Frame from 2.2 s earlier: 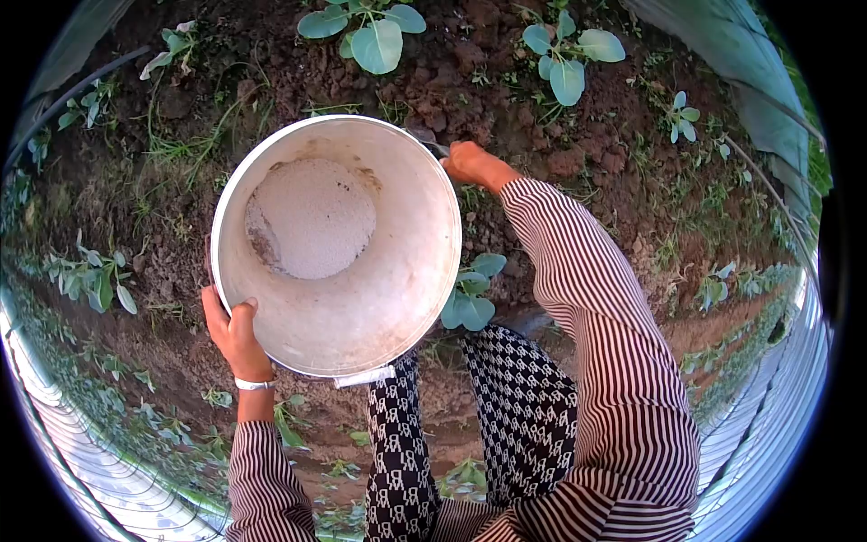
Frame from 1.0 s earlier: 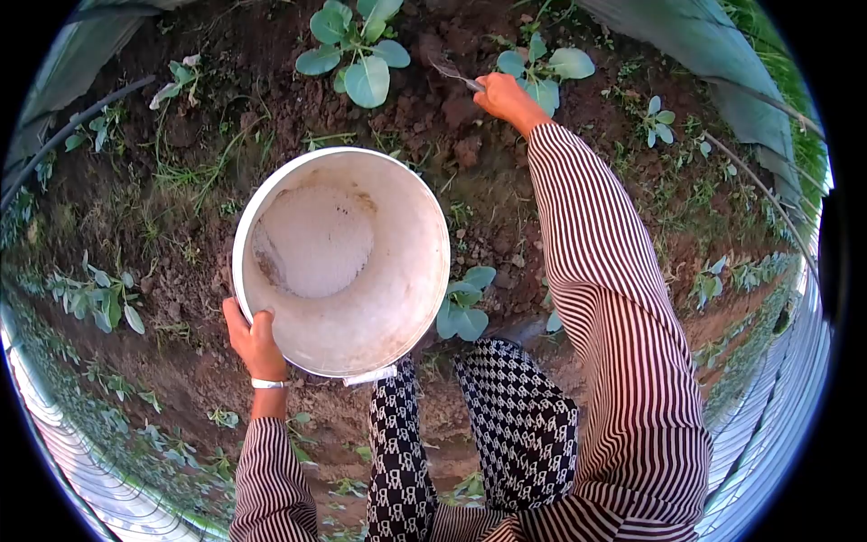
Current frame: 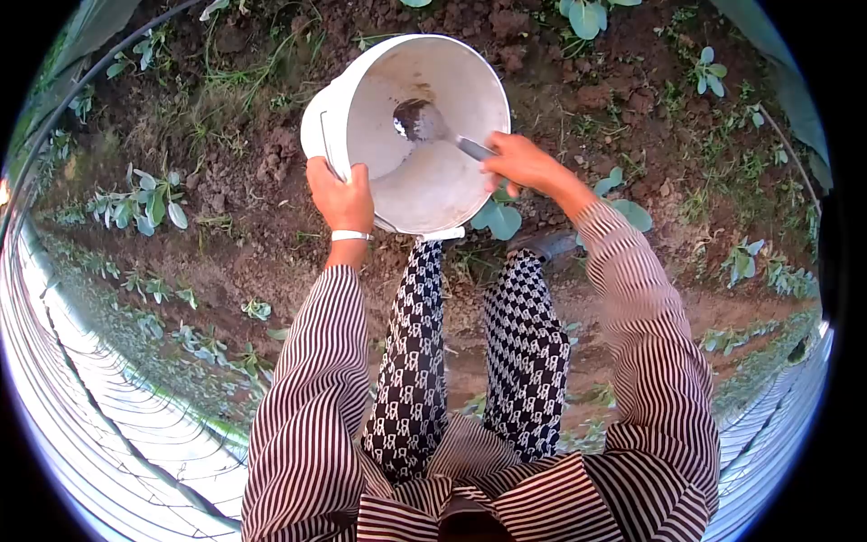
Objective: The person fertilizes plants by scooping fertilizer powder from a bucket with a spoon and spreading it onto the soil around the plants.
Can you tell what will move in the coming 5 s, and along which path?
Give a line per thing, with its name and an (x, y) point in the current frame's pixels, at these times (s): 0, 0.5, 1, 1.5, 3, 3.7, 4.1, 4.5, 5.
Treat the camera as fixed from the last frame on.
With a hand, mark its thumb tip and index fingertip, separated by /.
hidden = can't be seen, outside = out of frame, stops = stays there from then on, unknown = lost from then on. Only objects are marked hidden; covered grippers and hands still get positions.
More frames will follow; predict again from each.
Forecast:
metal spoon with gray handle: (450, 137) (418, 121) (568, 143) (664, 43) (597, 113) (631, 82) (614, 88) (642, 82) (644, 55)
left hand: (355, 167)/(332, 164) (359, 169)/(342, 169) (349, 166)/(336, 160) (338, 166)/(329, 160) (334, 161)/(326, 154) (320, 165)/(312, 153) stops
right hand: (487, 157)/(490, 161) (437, 144)/(436, 140) (604, 189)/(589, 165) (655, 64)/(668, 56) (607, 124)/(610, 128) (642, 97)/(644, 100) (626, 94)/(626, 96) (647, 92)/(648, 92) (645, 64)/(648, 68)

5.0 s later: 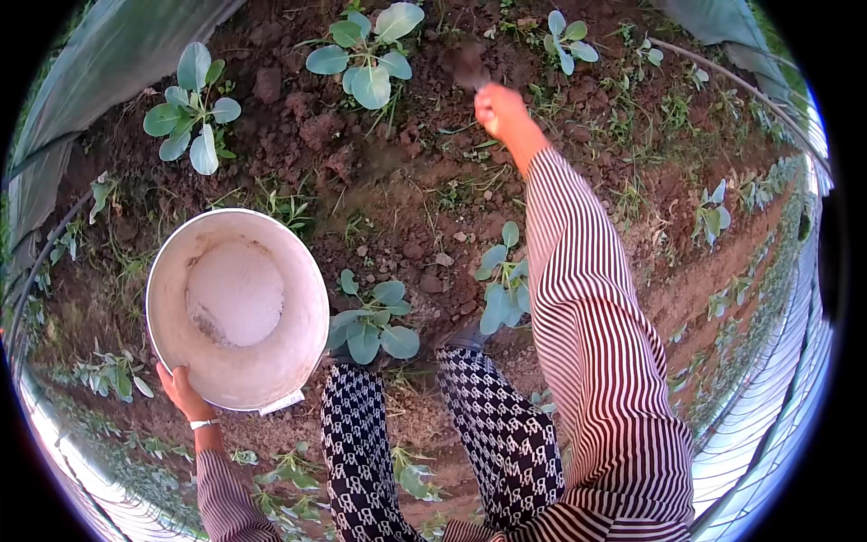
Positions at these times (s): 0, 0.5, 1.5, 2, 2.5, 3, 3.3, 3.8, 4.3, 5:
white plastic bucket: (237, 309) (238, 309) (252, 305) (334, 390) (676, 380) (716, 320) (725, 305) (738, 312) (716, 332) (611, 386)
metal spoon with gray handle: (475, 76) (520, 21) (648, 391) (585, 477) (655, 452) (735, 407) (750, 355) (704, 286) (688, 312) (670, 296)
left hand: (180, 367)/(174, 354) (180, 368)/(175, 357) (200, 355)/(197, 353) (248, 471)/(242, 451) (671, 484)/(653, 456) (710, 334)/(707, 324) (720, 324)/(709, 316) (729, 349)/(726, 346) (703, 382)/(696, 385) (605, 436)/(596, 443)
right hand: (482, 86)/(486, 88) (488, 68)/(512, 47) (639, 409)/(648, 404) (578, 491)/(573, 492) (646, 467)/(642, 470) (726, 428)/(721, 430) (747, 381)/(743, 384) (706, 302)/(702, 300) (698, 324)/(693, 319) (688, 310)/(678, 300)

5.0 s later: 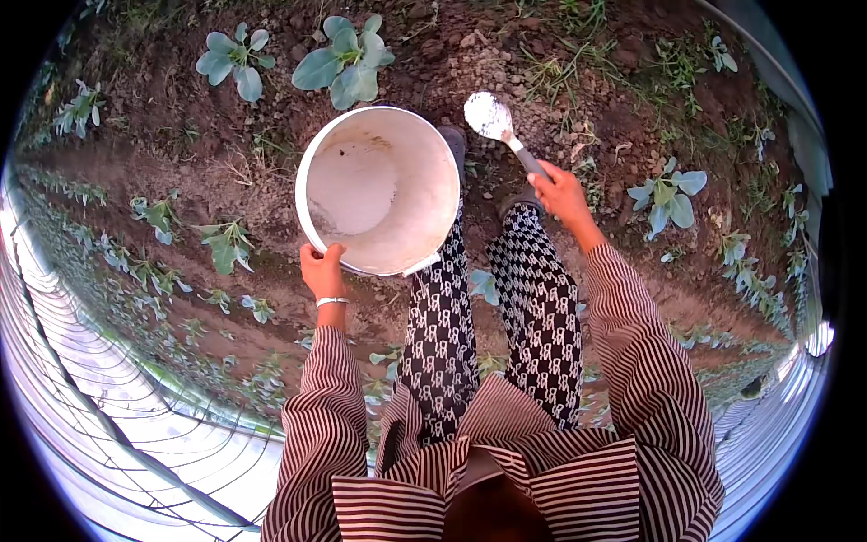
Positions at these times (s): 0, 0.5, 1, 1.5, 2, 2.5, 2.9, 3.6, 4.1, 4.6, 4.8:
white plastic bucket: (378, 191) (372, 165) (369, 166) (372, 162) (414, 162) (543, 124) (565, 126) (561, 112) (554, 98) (551, 73) (549, 70)
metal spoon with gray handle: (509, 138) (488, 113) (484, 52) (501, 85) (562, 111) (655, 147) (543, 101) (634, 148) outside outside outside
left hand: (337, 246)/(325, 246) (337, 213)/(326, 216) (331, 210)/(321, 209) (337, 205)/(326, 205) (361, 211)/(350, 218) (476, 142)/(454, 141) (511, 127)/(492, 119) (495, 101)/(477, 100) (482, 104)/(467, 90) (497, 102)/(482, 83) (495, 98)/(478, 78)
right hand: (531, 176)/(528, 164) (502, 131)/(509, 130) (478, 80)/(488, 70) (489, 114)/(507, 97) (557, 127)/(568, 109) (657, 201)/(662, 174) (541, 123)/(540, 121) (655, 194)/(643, 166) (669, 26)/(661, 15) outside (606, 1)/(605, 1)

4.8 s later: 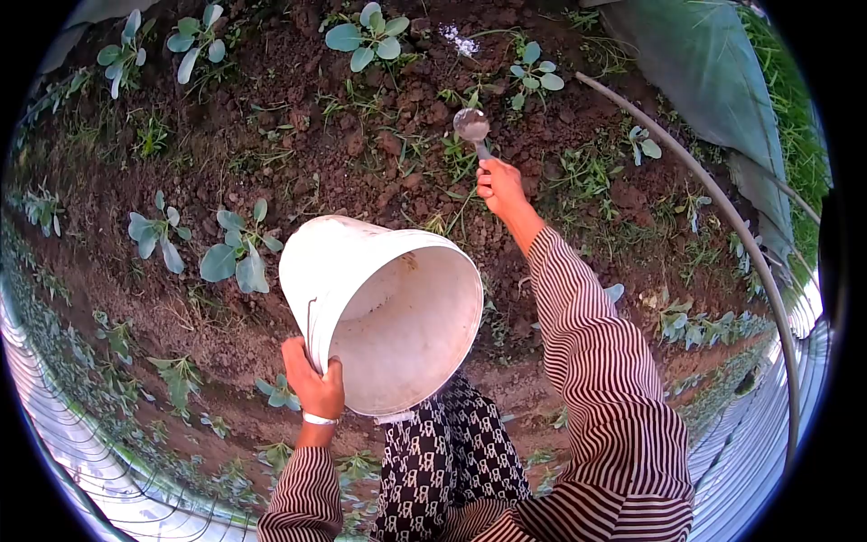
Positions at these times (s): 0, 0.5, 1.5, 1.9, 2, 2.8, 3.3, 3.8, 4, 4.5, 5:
white plastic bucket: (383, 312) (384, 307) (377, 305) (380, 307) (380, 306) (406, 318) (416, 323) (431, 316) (430, 311) (421, 303) (417, 299)
metal spoon with gray handle: (478, 141) (471, 116) (474, 64) (483, 59) (513, 31) (436, 304) (401, 280) (512, 314) (571, 251) (603, 136) (572, 170)
left hand: (327, 362)/(310, 349) (312, 353)/(298, 337) (297, 347)/(287, 334) (300, 345)/(288, 332) (302, 344)/(290, 332) (346, 334)/(325, 329) (364, 335)/(342, 331) (367, 333)/(350, 333) (361, 334)/(347, 329) (352, 337)/(340, 323) (345, 330)/(333, 317)
right hand: (483, 155)/(482, 155) (473, 135)/(470, 132) (481, 98)/(490, 69) (492, 93)/(502, 63) (500, 80)/(522, 53) (467, 333)/(463, 306) (421, 300)/(412, 288) (542, 348)/(528, 322) (588, 294)/(576, 272) (590, 155)/(606, 145) (561, 171)/(559, 173)

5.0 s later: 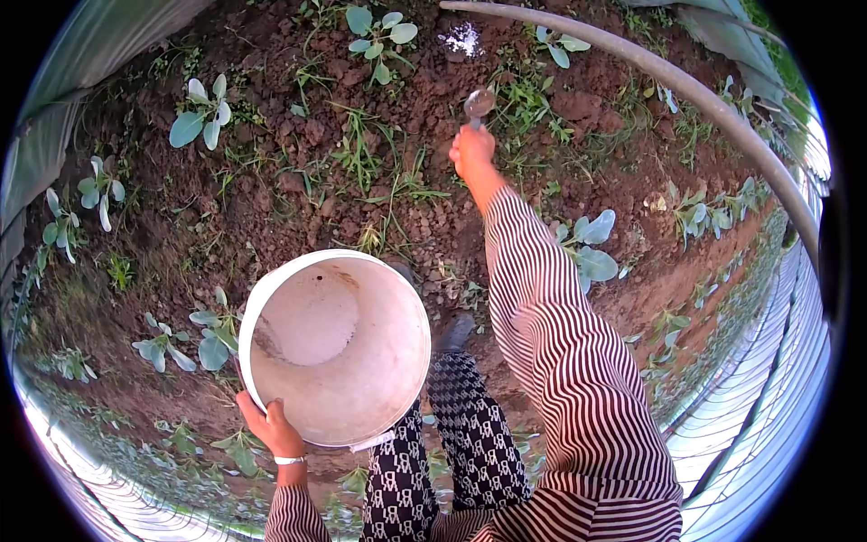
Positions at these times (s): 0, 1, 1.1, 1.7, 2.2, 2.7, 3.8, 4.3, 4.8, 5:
white plastic bucket: (335, 348) (329, 349) (328, 349) (329, 349) (337, 349) (353, 354) (369, 333) (364, 335) (372, 336) (374, 339)
metal spoon with gray handle: (477, 115) (502, 60) (465, 97) (477, 65) (517, 142) (347, 300) (513, 298) (533, 338) (485, 289) (507, 316)
right hand: (465, 124)/(464, 127) (499, 110)/(512, 79) (482, 144)/(483, 108) (500, 103)/(499, 73) (528, 200)/(527, 174) (366, 328)/(364, 307) (514, 328)/(519, 309) (522, 351)/(521, 345) (474, 309)/(486, 300) (495, 337)/(503, 327)

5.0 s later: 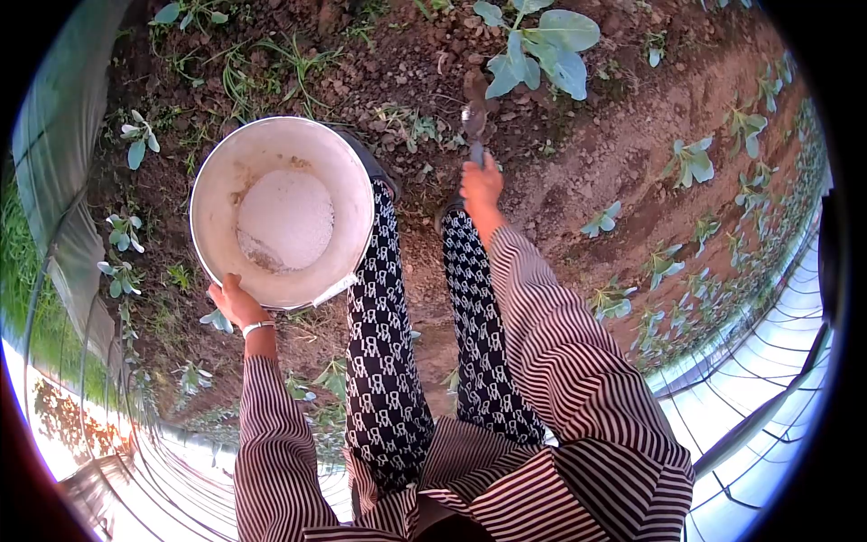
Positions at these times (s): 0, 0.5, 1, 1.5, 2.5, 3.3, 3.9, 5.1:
white plastic bucket: (282, 213) (283, 214) (283, 213) (306, 230) (407, 111) (418, 64) (419, 60) (399, 62)
metal spoon with gray handle: (475, 134) (506, 130) (486, 111) (601, 234) (711, 132) (429, 43) (418, 53) outside
left hand: (230, 276)/(228, 277) (231, 278)/(223, 271) (231, 277)/(228, 276) (271, 316)/(259, 319) (375, 220)/(355, 208) (365, 154)/(352, 167) (377, 143)/(351, 154) (332, 129)/(317, 149)
right hand: (466, 164)/(481, 151) (494, 137)/(494, 140) (474, 141)/(495, 122) (601, 248)/(601, 244) (722, 160)/(713, 164) (466, 46)/(454, 40) (461, 61)/(448, 57) outside

